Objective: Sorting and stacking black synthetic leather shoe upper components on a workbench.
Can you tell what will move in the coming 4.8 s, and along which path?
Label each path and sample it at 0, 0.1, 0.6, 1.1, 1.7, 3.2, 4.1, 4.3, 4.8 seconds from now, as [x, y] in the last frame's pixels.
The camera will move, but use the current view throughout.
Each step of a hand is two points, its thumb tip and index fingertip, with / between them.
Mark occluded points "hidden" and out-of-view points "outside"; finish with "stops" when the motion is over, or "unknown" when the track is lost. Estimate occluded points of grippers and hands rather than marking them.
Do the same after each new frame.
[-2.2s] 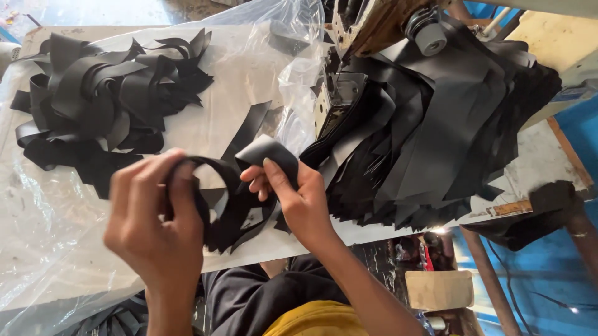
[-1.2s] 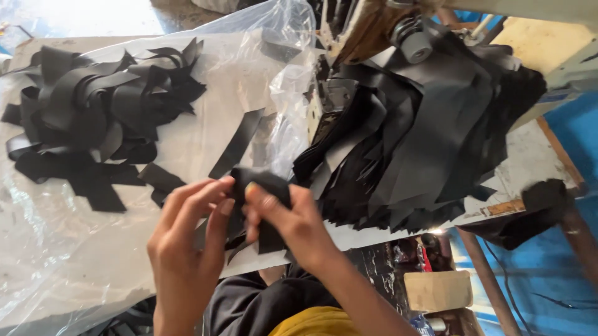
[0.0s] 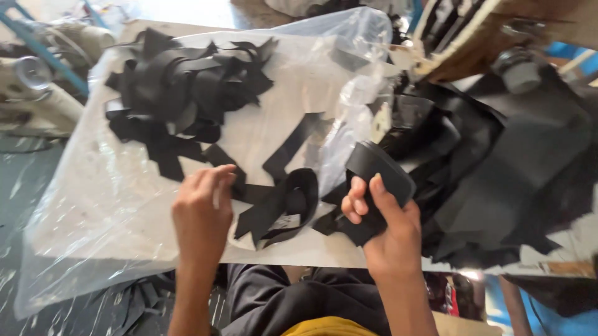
thick bundle of black leather strips: [378, 187] [364, 188] [350, 206] [358, 198] [333, 195] [325, 204] [333, 202] [338, 198] [337, 198]
straight black leather strip: [292, 145] [292, 145] [292, 145] [299, 137] [275, 150] [295, 192] hidden hidden hidden
curled black leather strip: [282, 205] [282, 205] [283, 178] hidden hidden hidden hidden hidden hidden
folded black leather strip: [227, 168] [227, 168] [227, 168] [227, 168] [227, 168] [227, 168] [227, 168] [234, 173] [251, 185]
left hand: [229, 182]/[231, 168] [246, 189]/[242, 176] [268, 139]/[269, 138] [293, 152]/[282, 145] [284, 188]/[303, 166] [293, 213]/[290, 198] [270, 204]/[254, 171] [236, 183]/[201, 162] [238, 198]/[239, 171]
right hand: [378, 182]/[370, 182] [364, 185]/[356, 183] [347, 194]/[331, 193] [390, 185]/[358, 190] [318, 196]/[310, 193] [342, 189]/[325, 191] [335, 189]/[316, 194] [342, 188]/[328, 195] [342, 186]/[327, 192]

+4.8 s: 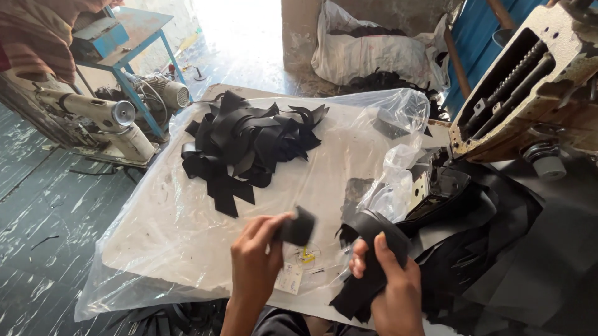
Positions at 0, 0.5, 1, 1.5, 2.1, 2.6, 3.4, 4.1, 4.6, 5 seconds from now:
thick bundle of black leather strips: [376, 250] [342, 261] [366, 258] [374, 253] [346, 277] [382, 256] [405, 252] [404, 262] [394, 260] [381, 270]
tangled heap of black leather strips: [248, 140] [248, 140] [248, 140] [248, 140] [248, 140] [248, 136] [254, 169] [253, 161] stops
pointed black leather strip: hidden hidden [274, 238] [317, 277] [337, 279] hidden hidden hidden hidden hidden
left hand: [284, 237]/[290, 213] [314, 285]/[328, 267] [266, 210]/[258, 205] [323, 264]/[344, 254] [320, 278]/[318, 271] [272, 180]/[265, 158] [266, 252]/[284, 207] [340, 264]/[325, 228] [328, 227]/[329, 215] [351, 291]/[357, 296]
right hand: [381, 239]/[366, 243] [330, 279]/[331, 274] [368, 248]/[343, 259] [371, 238]/[356, 243] [339, 285]/[331, 285] [390, 250]/[378, 262] [412, 256]/[401, 261] [402, 260]/[387, 261] [383, 260]/[375, 249] [413, 256]/[385, 252]

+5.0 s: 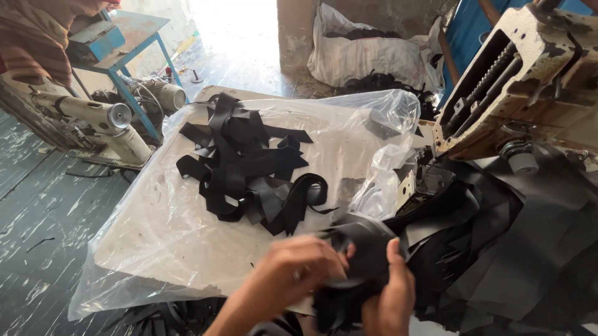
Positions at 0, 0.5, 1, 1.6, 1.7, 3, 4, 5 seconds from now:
thick bundle of black leather strips: [363, 257] [370, 253] [385, 251] [384, 248] [383, 248] [355, 234] [356, 240] [330, 245]
left hand: [331, 275]/[336, 279] [331, 184]/[318, 168] [315, 186]/[331, 173] [294, 191]/[308, 182] [298, 183]/[306, 181] [284, 268]/[289, 240] [230, 233]/[244, 210] [304, 267]/[304, 215]
right hand: [396, 245]/[370, 241] [384, 245]/[368, 246] [379, 249]/[374, 249] [373, 246]/[368, 248] [375, 245]/[368, 243] [380, 230]/[349, 210] [354, 235]/[352, 231] [340, 260]/[336, 245]

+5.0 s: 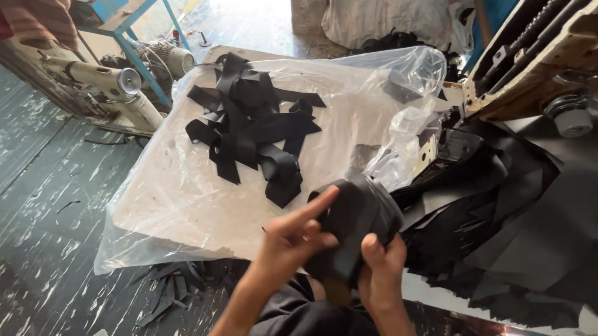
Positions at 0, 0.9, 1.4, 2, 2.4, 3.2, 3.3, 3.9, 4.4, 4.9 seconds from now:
thick bundle of black leather strips: [360, 224] [377, 220] [372, 206] [367, 217] [367, 219] [364, 226] [363, 225] [346, 215] [349, 208] [374, 217]
left hand: [333, 246]/[333, 192] [328, 177]/[334, 159] [300, 184]/[297, 175] [287, 185]/[284, 169] [275, 186]/[275, 176] [270, 158]/[261, 156] [270, 158]/[260, 154] [331, 231]/[331, 221] [353, 235]/[354, 211] [306, 254]/[316, 239]
right hand: [370, 240]/[364, 223] [370, 213]/[360, 206] [384, 202]/[377, 203] [381, 208]/[370, 207] [372, 214]/[369, 212] [363, 220]/[360, 215] [361, 219]/[355, 217] [352, 204]/[345, 201] [365, 208]/[356, 205] [375, 213]/[369, 206]

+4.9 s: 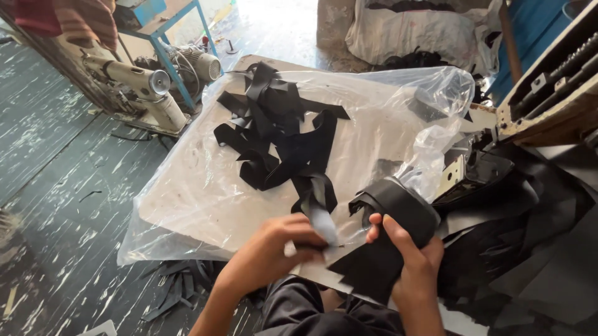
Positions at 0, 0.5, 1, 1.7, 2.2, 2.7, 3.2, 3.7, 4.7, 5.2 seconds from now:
thick bundle of black leather strips: [392, 229] [391, 230] [369, 225] [382, 234] [379, 203] [362, 209] [360, 185] stops
small bundle of black leather strips: hidden hidden hidden hidden hidden hidden hidden [363, 207] [320, 203] [346, 187]
left hand: [319, 261]/[330, 245] [285, 186]/[280, 160] [346, 212]/[352, 204] [302, 157]/[304, 147] [336, 236]/[350, 209] [310, 220]/[312, 216] [283, 188]/[278, 187] [323, 172]/[329, 165] [305, 195]/[316, 190] [246, 131]/[244, 114]
right hand: [391, 224]/[384, 217] [384, 231]/[382, 223] [361, 217]/[354, 214] [372, 223]/[375, 208] [386, 189]/[385, 184] [373, 207]/[371, 207] [358, 224]/[363, 206] [376, 205]/[361, 225] [313, 209]/[306, 213] [363, 188]/[338, 181]

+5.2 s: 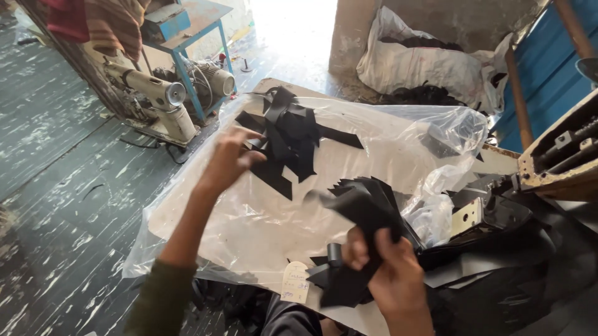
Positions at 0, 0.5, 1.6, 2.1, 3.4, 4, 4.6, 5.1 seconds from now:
small bundle of black leather strips: [366, 229] [363, 222] [378, 225] [409, 227] [355, 235] [427, 236] [384, 237] [392, 236]
tangled heap of black leather strips: [285, 135] [285, 135] [285, 135] [295, 132] [294, 151] stops
left hand: [261, 156]/[261, 139] [321, 262]/[319, 260] [337, 266]/[339, 261] [293, 144]/[303, 118] [350, 288]/[364, 215] [274, 164]/[257, 150] [273, 187]/[269, 176] [295, 189]/[286, 173]
right hand: [384, 232]/[359, 221] [366, 220]/[334, 234] [383, 220]/[354, 238] [425, 223]/[397, 235] [347, 230]/[344, 232] [437, 229]/[421, 240] [381, 230]/[368, 229] [394, 230]/[384, 228]

